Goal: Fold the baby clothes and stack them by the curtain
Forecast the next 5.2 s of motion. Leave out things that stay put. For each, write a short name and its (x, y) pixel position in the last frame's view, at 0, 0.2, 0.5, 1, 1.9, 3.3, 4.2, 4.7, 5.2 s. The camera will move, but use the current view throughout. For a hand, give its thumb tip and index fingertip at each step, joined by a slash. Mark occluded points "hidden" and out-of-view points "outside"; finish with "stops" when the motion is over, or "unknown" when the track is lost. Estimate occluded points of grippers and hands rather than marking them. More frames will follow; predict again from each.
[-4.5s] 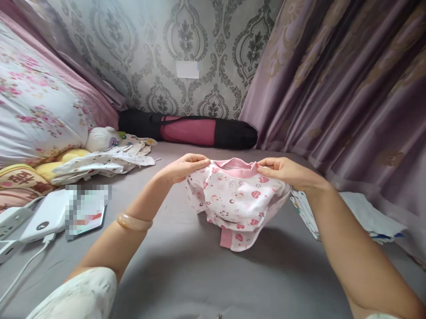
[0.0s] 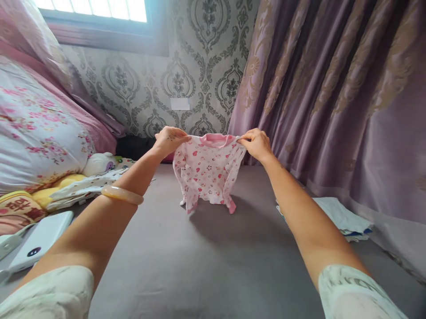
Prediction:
pink heart-print baby shirt: (208, 169) (212, 166) (213, 167) (213, 181) (205, 233) (202, 214) (202, 208) (203, 207) (201, 209)
right hand: (236, 140)/(237, 141) (236, 138)/(240, 142) (235, 138)/(240, 146) (251, 137)/(251, 144) (221, 189)/(222, 190) (214, 176)/(216, 177) (253, 221)/(252, 222) (273, 181)/(272, 178) (271, 185)/(273, 181)

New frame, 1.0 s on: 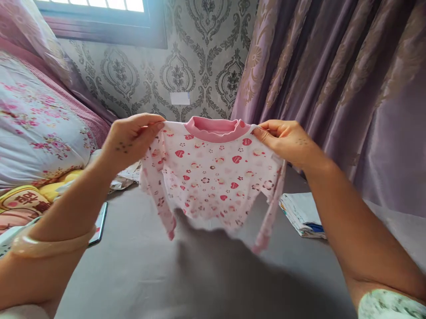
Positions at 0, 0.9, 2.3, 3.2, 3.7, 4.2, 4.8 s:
pink heart-print baby shirt: (212, 174) (206, 225) (203, 208) (203, 202) stops
left hand: (162, 127)/(165, 125) (191, 184)/(189, 186) (195, 174)/(192, 174) (224, 182)/(227, 183) (226, 184)/(228, 181) (230, 186)/(231, 180) (231, 187)/(232, 182)
right hand: (250, 128)/(250, 136) (222, 184)/(223, 185) (215, 171)/(217, 172) (253, 214)/(252, 215) (274, 175)/(273, 172) (272, 179)/(274, 176) (273, 182)/(271, 181)

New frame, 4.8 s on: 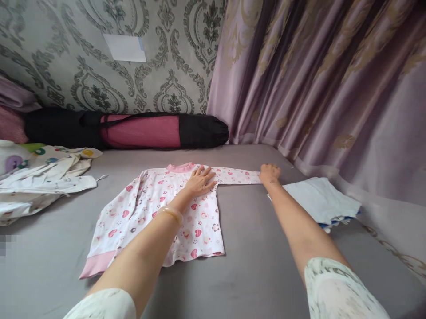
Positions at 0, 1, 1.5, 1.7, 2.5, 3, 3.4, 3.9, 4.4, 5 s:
pink heart-print baby shirt: (180, 207) (179, 209) (179, 209) (179, 209) (171, 212) (173, 210) (180, 206) (183, 205) (181, 206) (179, 206)
pile of cream patterned baby clothes: (43, 180) (43, 180) (43, 180) (43, 180) (43, 180) (43, 180) (43, 180) outside outside outside
left hand: (215, 182)/(216, 174) (216, 182)/(215, 174) (198, 191)/(202, 179) (177, 201)/(183, 191) (106, 266)/(116, 240) (90, 256)/(94, 259) (40, 213)/(47, 209) (33, 177)/(7, 171) (59, 209)/(54, 207) (52, 191)/(55, 186)
right hand: (263, 170)/(260, 169) (245, 173)/(245, 169) (234, 170)/(236, 162) (200, 173)/(197, 169) (183, 172)/(190, 164) (154, 179)/(158, 171) stops

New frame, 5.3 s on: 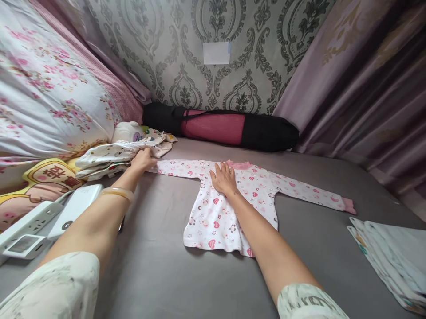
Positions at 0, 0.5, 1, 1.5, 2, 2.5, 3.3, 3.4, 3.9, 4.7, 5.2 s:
left hand: (154, 160)/(150, 151) (133, 149)/(127, 149) (207, 175)/(208, 167) (184, 168)/(185, 162) (187, 170)/(187, 165) (187, 170)/(187, 166) (177, 163)/(172, 162) (177, 163)/(171, 161) (199, 209)/(188, 217) (204, 225)/(194, 202) (196, 229)/(191, 225)
right hand: (211, 171)/(215, 164) (211, 171)/(215, 165) (211, 171)/(215, 165) (210, 171)/(215, 164) (242, 173)/(248, 166) (246, 170)/(249, 164) (286, 184)/(282, 179) (284, 197)/(277, 198) (273, 247)/(282, 260) (276, 253)/(266, 241) (283, 256)/(272, 249)

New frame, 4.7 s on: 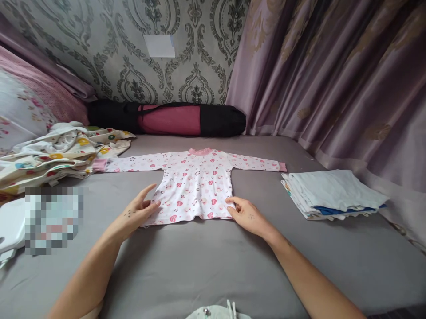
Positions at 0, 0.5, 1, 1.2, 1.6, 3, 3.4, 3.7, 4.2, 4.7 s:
left hand: (164, 200)/(157, 188) (158, 206)/(157, 208) (153, 209)/(153, 204) (155, 193)/(152, 194) (168, 174)/(162, 175) (175, 174)/(171, 170) (191, 184)/(186, 174) (198, 193)/(192, 178) (203, 213)/(197, 183) (203, 204)/(198, 183)
right hand: (229, 208)/(224, 203) (233, 208)/(228, 208) (238, 214)/(235, 215) (238, 193)/(239, 200) (228, 172)/(229, 182) (225, 173)/(224, 168) (207, 181)/(212, 171) (205, 184)/(207, 171) (200, 192)/(200, 179) (201, 196)/(201, 183)

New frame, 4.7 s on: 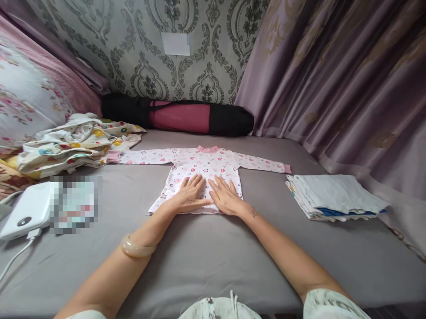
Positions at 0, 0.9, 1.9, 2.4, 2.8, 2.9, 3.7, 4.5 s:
left hand: (212, 199)/(206, 179) (202, 185)/(191, 172) (200, 185)/(189, 173) unknown
right hand: (211, 191)/(210, 179) (206, 153)/(213, 148) (217, 155)/(224, 151) (226, 153)/(230, 153) (241, 150)/(240, 149) (250, 153)/(251, 150) (280, 164)/(284, 163) (279, 163)/(284, 160)

